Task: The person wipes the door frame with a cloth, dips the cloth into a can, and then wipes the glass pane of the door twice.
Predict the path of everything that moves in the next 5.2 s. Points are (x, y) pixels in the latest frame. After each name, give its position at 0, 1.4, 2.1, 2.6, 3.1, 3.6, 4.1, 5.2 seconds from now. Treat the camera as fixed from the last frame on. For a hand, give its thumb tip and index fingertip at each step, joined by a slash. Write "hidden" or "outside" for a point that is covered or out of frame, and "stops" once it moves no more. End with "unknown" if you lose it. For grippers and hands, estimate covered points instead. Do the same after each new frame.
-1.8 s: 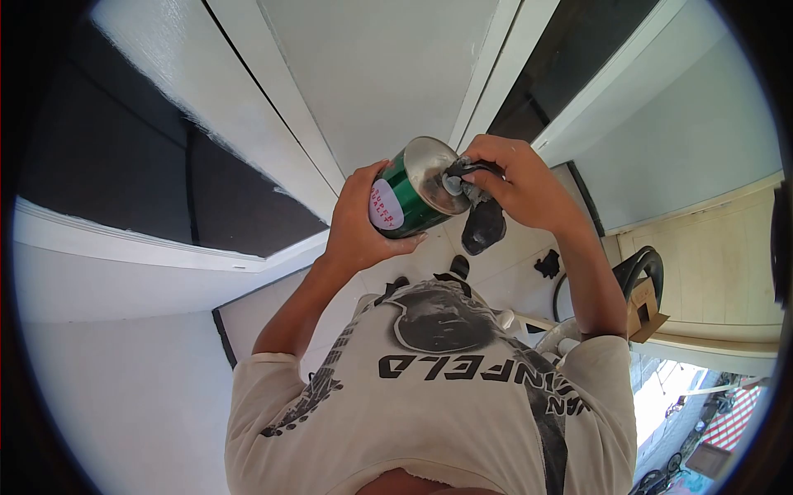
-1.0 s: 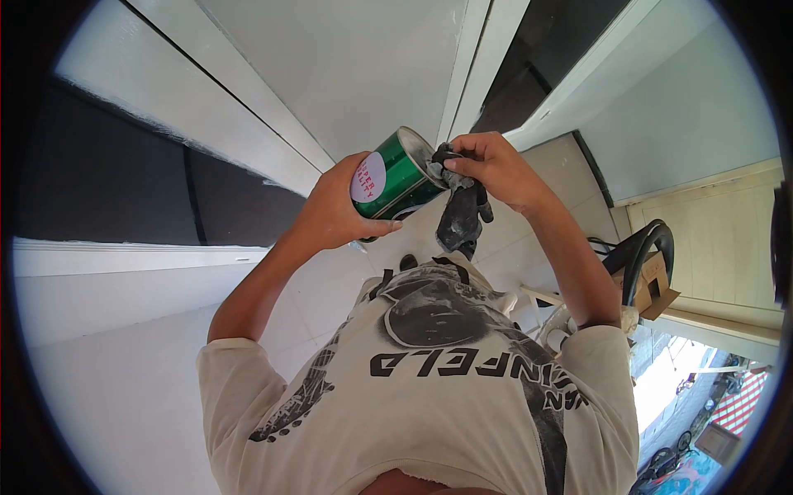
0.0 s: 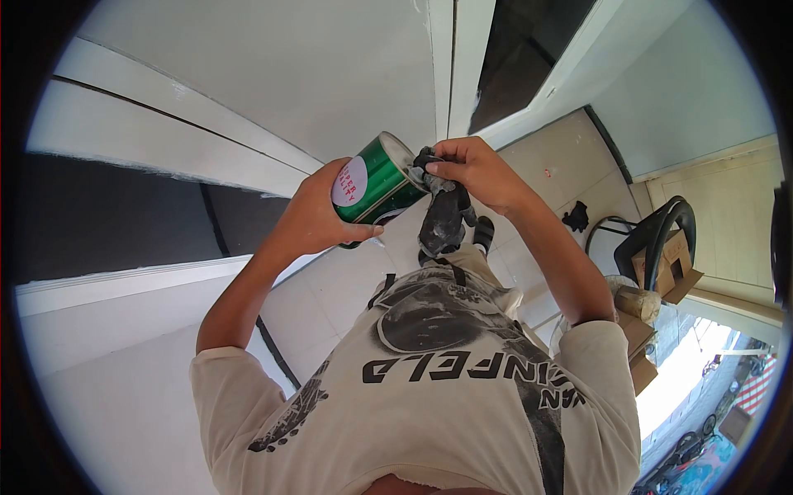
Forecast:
green metal thinner can: (378, 182) hidden (375, 209) (385, 203) (396, 196) (409, 188) (417, 182) (412, 178)
dark paint-stained cloth: (441, 205) (477, 115) (478, 123) (481, 101) (482, 101) (481, 114) (476, 129) (477, 125)
right hand: (426, 167)/(426, 174) (479, 114)/(482, 108) (482, 119)/(482, 113) (486, 101)/(486, 95) (489, 97)/(489, 90) (482, 107)/(484, 101) (481, 125)/(481, 118) (482, 117)/(484, 111)

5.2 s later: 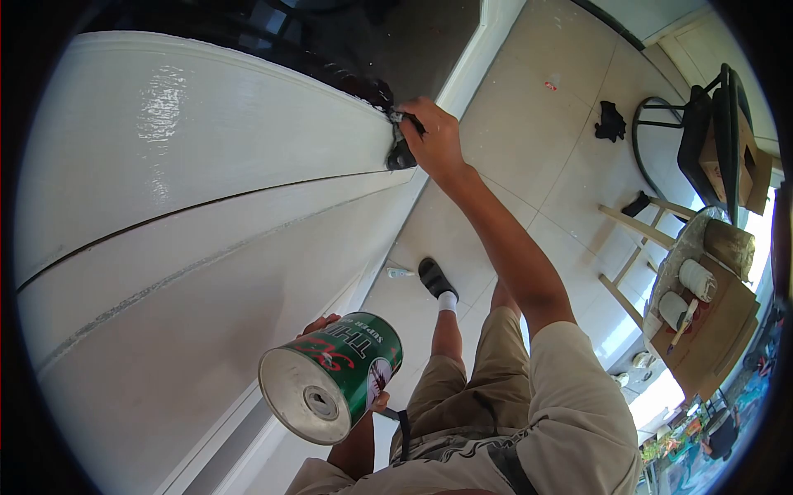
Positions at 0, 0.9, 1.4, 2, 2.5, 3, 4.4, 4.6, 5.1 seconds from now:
green metal thinner can: (333, 374) (334, 377) (328, 382) (318, 394) (318, 395) (323, 389) (318, 394) (317, 395) (320, 403)
dark paint-stained cloth: (400, 140) (384, 118) (391, 129) (380, 118) (389, 119) (387, 117) (407, 131) (387, 106) (380, 107)
left hand: (391, 400)/(297, 335) (404, 411)/(303, 342) (402, 432)/(292, 350) (393, 434)/(284, 357) (391, 439)/(284, 355) (381, 425)/(280, 354) (388, 434)/(274, 355) (336, 430)/(266, 356) (401, 448)/(276, 367)
right hand: (401, 117)/(396, 107) (391, 99)/(382, 90) (390, 103)/(383, 97) (386, 96)/(375, 88) (395, 101)/(383, 92) (391, 92)/(385, 78) (408, 113)/(400, 105) (393, 77)/(383, 64) (386, 64)/(381, 51)

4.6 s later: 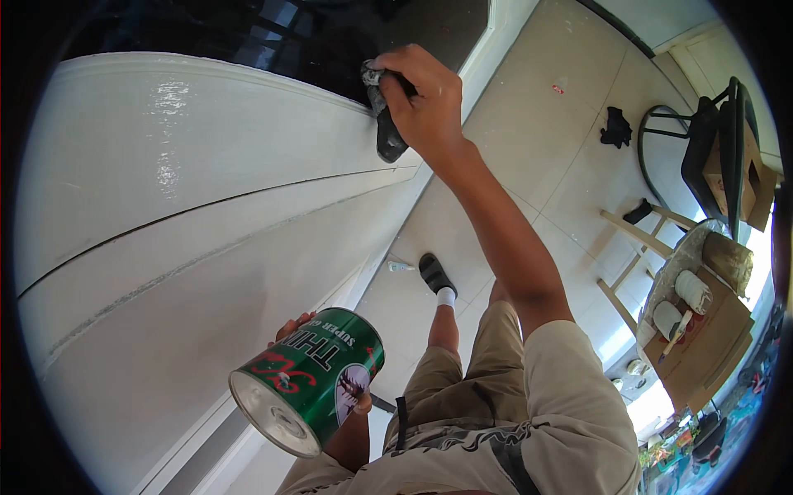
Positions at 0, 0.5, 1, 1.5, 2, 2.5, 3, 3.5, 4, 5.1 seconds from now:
green metal thinner can: (310, 380) (311, 385) (307, 378) (302, 384) (309, 377) (314, 374) (313, 374) (289, 413) (299, 444) hidden
dark paint-stained cloth: (385, 113) (378, 114) (382, 110) (394, 101) (398, 134) (399, 139) (406, 142) (445, 191) (484, 325) hidden
left hand: (325, 413)/(264, 341) (383, 433)/(272, 351) (373, 420)/(270, 345) (354, 411)/(264, 343) (381, 422)/(272, 348) (366, 401)/(272, 336) (369, 403)/(271, 336) (355, 449)/(244, 366) (251, 407)/(275, 391) unknown
right hand: (392, 85)/(382, 73) (386, 73)/(381, 60) (384, 71)/(385, 61) (403, 82)/(399, 69) (408, 121)/(400, 113) (407, 126)/(402, 119) (410, 128)/(406, 120) (459, 193)/(463, 182) (496, 329)/(502, 318) outside

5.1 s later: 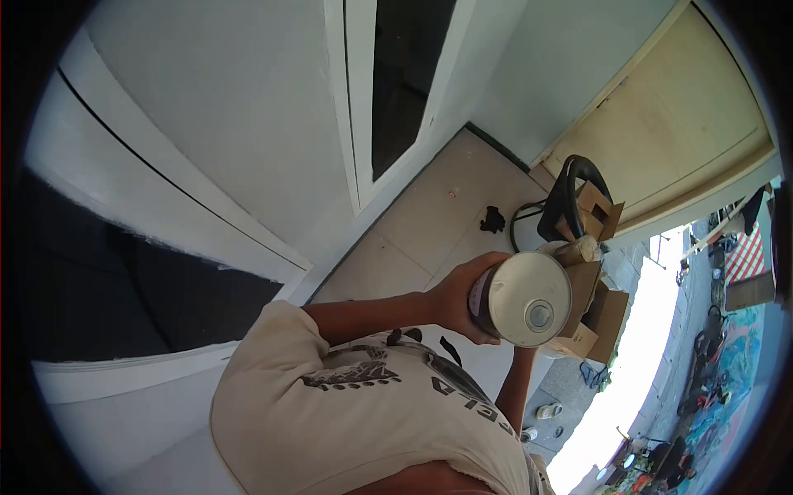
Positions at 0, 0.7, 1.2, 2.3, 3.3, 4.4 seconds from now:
green metal thinner can: (522, 299) (568, 326) (540, 298) (572, 248) (566, 248) (551, 247)
dark paint-stained cloth: hidden hidden (575, 323) (609, 279) (608, 249) (608, 249)
left hand: (489, 343)/(512, 259) (538, 368)/(565, 294) (514, 343)/(543, 313) (560, 285)/(576, 253) (570, 294)/(575, 259) (556, 295)/(562, 262)
right hand: (530, 301)/(537, 295) (557, 321)/(560, 315) (577, 326)/(584, 323) (618, 278)/(623, 272) (618, 243)/(620, 237) (616, 247)/(616, 244)

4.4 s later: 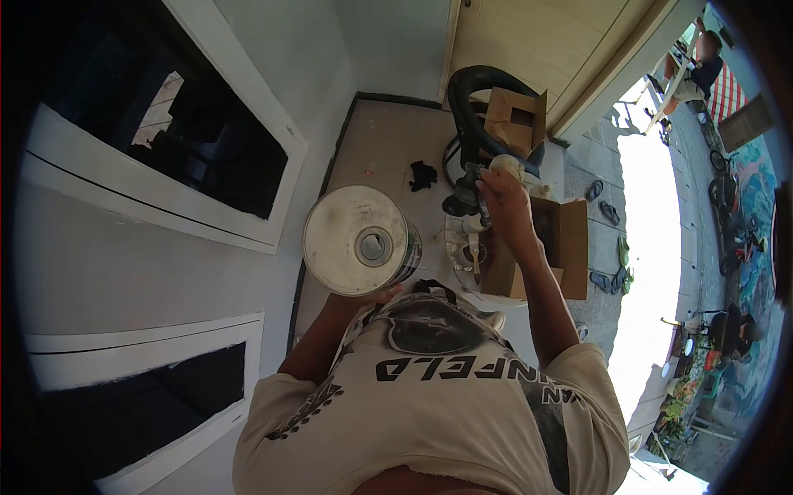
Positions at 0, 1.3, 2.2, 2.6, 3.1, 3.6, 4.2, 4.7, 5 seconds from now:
green metal thinner can: (362, 243) (372, 232) (271, 277) (204, 308) (145, 272) (143, 243) (144, 253) (146, 263) (149, 267)
dark paint-stained cloth: (466, 193) (470, 219) (309, 190) (194, 188) (142, 180) (128, 205) (155, 215) (173, 228) (175, 233)
left hand: (399, 294)/(392, 250) (401, 284)/(381, 231) (319, 307)/(283, 272) (245, 329)/(210, 299) (175, 287)/(135, 274) (168, 256)/(126, 255) (168, 265)/(133, 265) (162, 279)/(140, 275) (163, 282)/(145, 278)
right hand: (477, 185)/(480, 178) (484, 202)/(489, 213) (308, 175)/(295, 137) (182, 178)/(177, 151) (129, 177)/(123, 165) (130, 213)/(116, 215) (141, 217)/(139, 225) (154, 222)/(155, 231) (159, 225)/(158, 236)

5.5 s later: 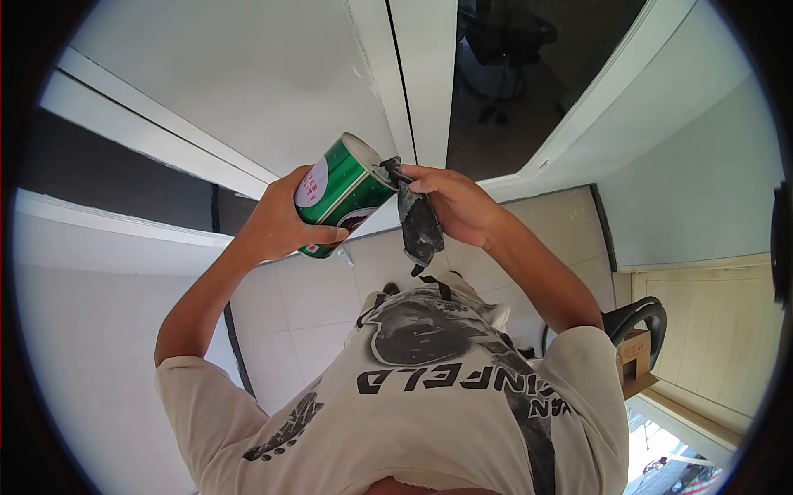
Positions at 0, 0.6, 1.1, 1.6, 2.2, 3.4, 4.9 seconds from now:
green metal thinner can: (344, 189) (346, 195) (354, 186) (334, 183) (329, 181) (364, 150) hidden
dark paint-stained cloth: (416, 217) (415, 222) (436, 186) hidden hidden hidden hidden
left hand: (341, 240)/(325, 178) (344, 241)/(325, 181) (363, 237)/(339, 168) (365, 242)/(327, 172) (362, 228)/(319, 168) (396, 204)/(352, 144) unknown
right hand: (412, 184)/(390, 174) (413, 191)/(391, 180) (431, 142)/(411, 127) unknown

